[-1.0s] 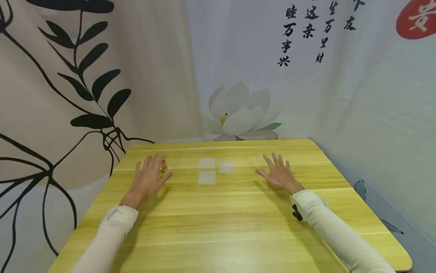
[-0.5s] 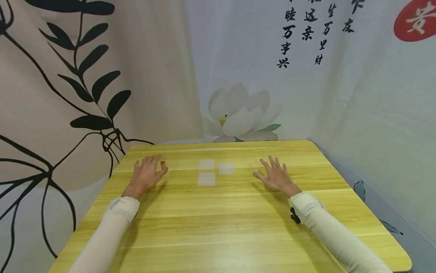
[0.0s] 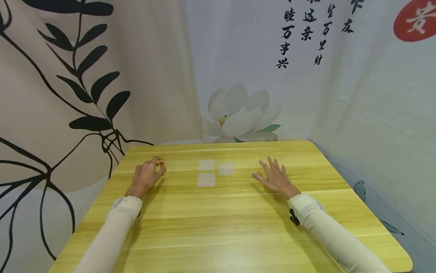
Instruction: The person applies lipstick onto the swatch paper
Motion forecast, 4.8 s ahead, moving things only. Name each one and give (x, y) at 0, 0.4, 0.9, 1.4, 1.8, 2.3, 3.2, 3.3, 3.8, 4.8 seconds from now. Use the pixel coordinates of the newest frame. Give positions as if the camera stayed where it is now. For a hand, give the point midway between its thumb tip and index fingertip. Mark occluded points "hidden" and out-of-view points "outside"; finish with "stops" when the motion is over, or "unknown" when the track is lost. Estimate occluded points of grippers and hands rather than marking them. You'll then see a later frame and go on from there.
rose-gold lipstick tube: (161, 167) (161, 166) (162, 165) (162, 164) (167, 164) (183, 158) (212, 166) (214, 167) stops
clear orange-tinted lipstick cap: (161, 162) (161, 162) (164, 161) (167, 161) (169, 161) (185, 155) (216, 163) (218, 164) (217, 166) (219, 168)
left hand: (159, 164) (158, 162) (160, 161) (162, 167) (164, 166) (180, 161) (208, 168) (210, 169) (211, 172) (214, 172)

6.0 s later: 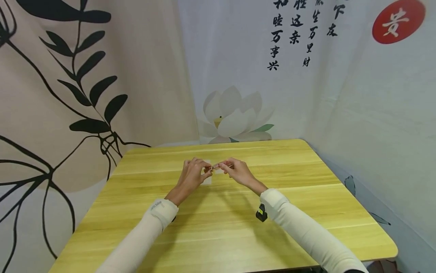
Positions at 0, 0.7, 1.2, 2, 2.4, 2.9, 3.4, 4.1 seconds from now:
rose-gold lipstick tube: (209, 168) (212, 168) (206, 168) (200, 169) (203, 170) (203, 167) (217, 160) (219, 161)
clear orange-tinted lipstick cap: (217, 166) (223, 164) (235, 158) (263, 169) (263, 171) stops
left hand: (208, 170) (209, 172) (202, 173) (196, 174) (198, 173) (200, 171) (214, 163) (216, 166)
right hand: (216, 165) (218, 164) (228, 157) (256, 168) (257, 170) (254, 163) (219, 158) (215, 161)

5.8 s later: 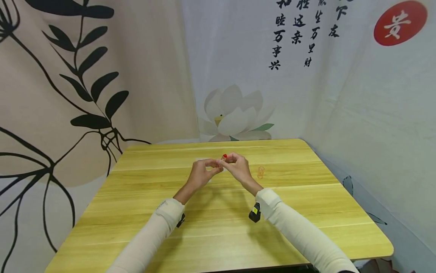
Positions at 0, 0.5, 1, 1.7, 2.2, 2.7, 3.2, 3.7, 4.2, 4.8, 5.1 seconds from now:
rose-gold lipstick tube: (222, 159) (219, 160) (213, 157) (211, 156) (212, 157) (215, 157) (216, 158) stops
left hand: (218, 166) (215, 166) (209, 160) (208, 157) (210, 157) (214, 157) (215, 158) (214, 159) stops

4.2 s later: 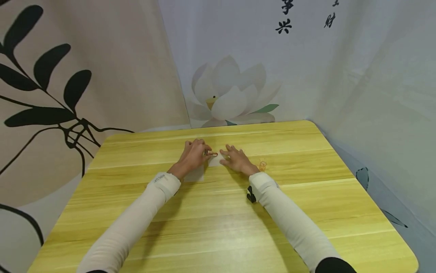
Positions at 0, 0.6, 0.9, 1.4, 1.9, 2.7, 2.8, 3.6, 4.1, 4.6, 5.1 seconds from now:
rose-gold lipstick tube: (210, 153) (209, 155) (210, 155) (209, 155) (209, 156) (208, 157) (208, 157) (209, 160) (209, 161) stops
left hand: (208, 154) (207, 155) (207, 156) (207, 156) (206, 158) (205, 159) (205, 159) (206, 162) (206, 163) stops

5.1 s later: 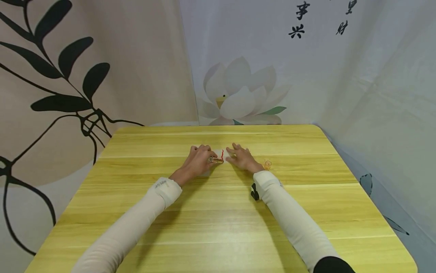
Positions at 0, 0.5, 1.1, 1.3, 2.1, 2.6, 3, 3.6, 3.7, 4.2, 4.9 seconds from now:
rose-gold lipstick tube: (215, 160) (215, 156) (199, 148) (192, 143) (192, 143) (196, 143) (197, 142) (197, 143) stops
left hand: (213, 161) (210, 157) (195, 149) (189, 145) (189, 144) (193, 144) stops
right hand: (223, 153) (223, 152) (222, 151) (220, 146) (201, 148) stops

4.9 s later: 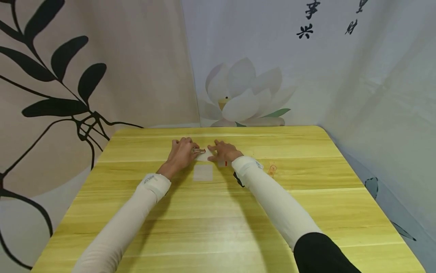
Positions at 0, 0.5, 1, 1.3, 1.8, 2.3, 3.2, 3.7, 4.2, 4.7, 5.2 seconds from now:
rose-gold lipstick tube: (198, 151) (198, 152) (197, 154) (197, 154) (198, 156) (199, 157) (199, 159) (198, 160) (196, 158) (192, 160) (189, 163)
left hand: (195, 151) (195, 153) (195, 155) (195, 155) (195, 156) (195, 158) (194, 160) (194, 161) (192, 159) (188, 162) (186, 165)

